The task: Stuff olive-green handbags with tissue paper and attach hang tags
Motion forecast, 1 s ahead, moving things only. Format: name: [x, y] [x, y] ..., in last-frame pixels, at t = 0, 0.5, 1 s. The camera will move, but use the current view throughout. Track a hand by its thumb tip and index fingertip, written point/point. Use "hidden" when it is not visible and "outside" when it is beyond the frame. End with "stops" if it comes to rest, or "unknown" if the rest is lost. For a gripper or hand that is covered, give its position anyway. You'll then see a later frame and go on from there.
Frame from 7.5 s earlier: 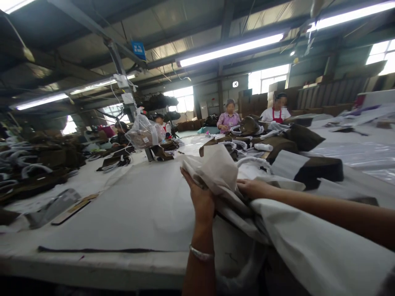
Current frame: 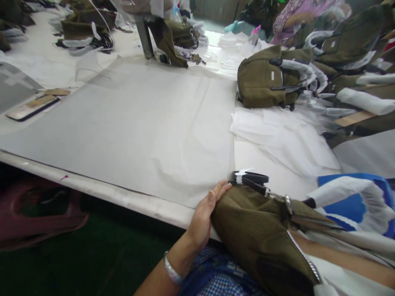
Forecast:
olive-green handbag with white-wrapped handles: [272, 240] [275, 237] outside
left hand: [211, 187]/[226, 180] [239, 208]/[231, 185] [294, 218]/[281, 183]

